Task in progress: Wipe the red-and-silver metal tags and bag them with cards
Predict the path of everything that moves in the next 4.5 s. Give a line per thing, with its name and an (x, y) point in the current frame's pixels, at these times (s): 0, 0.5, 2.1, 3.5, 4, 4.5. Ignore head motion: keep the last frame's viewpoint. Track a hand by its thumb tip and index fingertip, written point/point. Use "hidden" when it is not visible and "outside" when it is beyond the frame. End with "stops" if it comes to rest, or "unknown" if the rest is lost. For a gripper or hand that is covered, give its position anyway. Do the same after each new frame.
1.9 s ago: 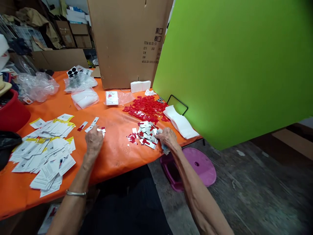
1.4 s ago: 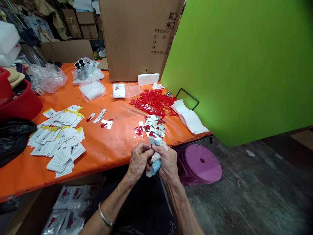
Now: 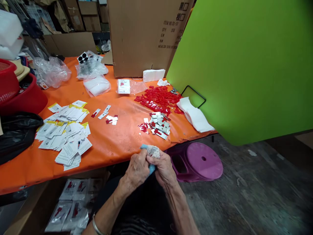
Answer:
blue and white wiping cloth: (152, 156) (167, 135) (142, 187) (159, 182) (184, 160) (165, 142)
red-and-silver metal tag: (124, 127) (117, 118) (104, 109) stops
left hand: (149, 159)/(148, 160) (116, 124)/(117, 126) (138, 174)/(132, 179) (171, 128)/(168, 123) (175, 128)/(175, 126) (167, 144)/(167, 147)
right hand: (146, 156)/(147, 151) (165, 137)/(165, 135) (140, 181)/(148, 182) (158, 174)/(158, 179) (186, 154)/(181, 149) (165, 133)/(162, 134)

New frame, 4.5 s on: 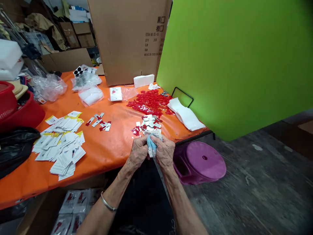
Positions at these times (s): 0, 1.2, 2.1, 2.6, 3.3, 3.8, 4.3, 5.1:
blue and white wiping cloth: (152, 144) (148, 164) (154, 144) (142, 152) (146, 171) (159, 168) (152, 140) (142, 165)
right hand: (151, 135)/(150, 136) (147, 165)/(147, 163) (150, 139)/(151, 138) (140, 149)/(141, 148) (144, 165)/(141, 166) (158, 162)/(155, 162) (152, 131)/(154, 132) (139, 167)/(140, 163)

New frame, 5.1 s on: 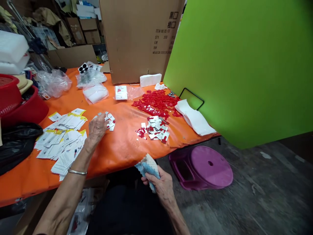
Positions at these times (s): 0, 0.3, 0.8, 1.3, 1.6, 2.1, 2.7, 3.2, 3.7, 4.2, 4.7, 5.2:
blue and white wiping cloth: (148, 170) (155, 177) (184, 165) (182, 154) (176, 156) (151, 158) (151, 150) (154, 151) (143, 138) (143, 124) (144, 117) (143, 121)
small red plastic pieces: hidden hidden hidden hidden hidden hidden (139, 132) (138, 132) (135, 129) (134, 117) (130, 116) (126, 111)
right hand: (145, 172)/(145, 167) (151, 180)/(150, 175) (184, 164)/(179, 161) (185, 147)/(182, 143) (168, 150)/(170, 145) (144, 154)/(145, 150) (147, 144)/(147, 145) (158, 140)/(150, 147) (142, 123)/(143, 126) (139, 112)/(141, 114) (140, 103)/(142, 107) (138, 111)/(141, 115)

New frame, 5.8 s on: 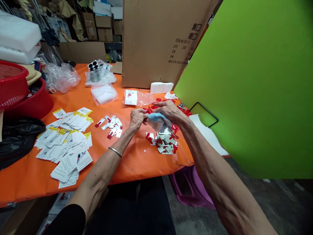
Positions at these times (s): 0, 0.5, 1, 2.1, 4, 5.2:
blue and white wiping cloth: (159, 121) (171, 162) (163, 172) hidden (165, 179) (166, 165)
left hand: (147, 116)/(150, 115) (148, 140)/(151, 139) (151, 140)/(155, 135) (150, 140)/(152, 136) (118, 134)/(120, 131) (166, 158)/(163, 150)
right hand: (155, 112)/(153, 108) (168, 144)/(167, 143) (162, 151)/(160, 150) unknown

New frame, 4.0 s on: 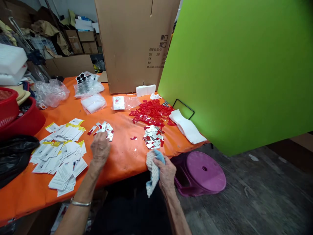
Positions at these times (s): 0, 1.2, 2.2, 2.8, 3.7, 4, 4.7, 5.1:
blue and white wiping cloth: (154, 170) (151, 157) (150, 166) (155, 161) (163, 165) (156, 173) (156, 158) (155, 154)
red-and-silver metal tag: hidden hidden hidden hidden hidden hidden (151, 142) (141, 155)
left hand: (109, 138)/(111, 135) (150, 150)/(148, 144) (138, 137)/(140, 132) (155, 147)/(153, 142) unknown
right hand: (155, 158)/(157, 154) (149, 146)/(148, 145) (149, 158)/(151, 153) (162, 151)/(157, 146) (160, 156)/(163, 153) (155, 166)/(157, 162) (156, 150)/(155, 146) (157, 146)/(154, 147)

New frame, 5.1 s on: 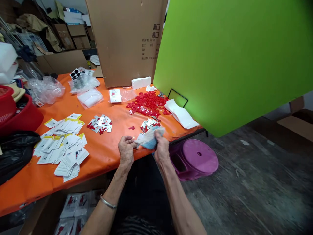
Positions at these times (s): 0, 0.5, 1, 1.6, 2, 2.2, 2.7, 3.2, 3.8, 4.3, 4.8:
blue and white wiping cloth: (151, 138) (162, 128) (165, 134) (141, 153) (139, 175) (136, 176) (143, 183) (155, 183) (158, 138) (149, 144) (142, 160)
red-and-silver metal tag: (138, 140) (96, 120) hidden hidden hidden hidden hidden hidden hidden hidden hidden
red-and-silver metal tag: hidden hidden hidden hidden hidden hidden hidden hidden (150, 127) (140, 137) (134, 153)
left hand: (138, 141)/(132, 138) (100, 123)/(96, 120) (138, 133)/(137, 131) (136, 145)/(134, 140) (129, 156)/(128, 148) (131, 157)/(132, 150) unknown
right hand: (152, 131)/(150, 133) (158, 128)/(161, 125) (161, 130)/(161, 129) (145, 138)/(144, 139) (130, 167)/(134, 172) (131, 166)/(135, 170) (138, 171)/(141, 179) (150, 171)/(154, 178) (157, 136)/(159, 131) (150, 137)/(148, 137) (136, 156)/(139, 159)

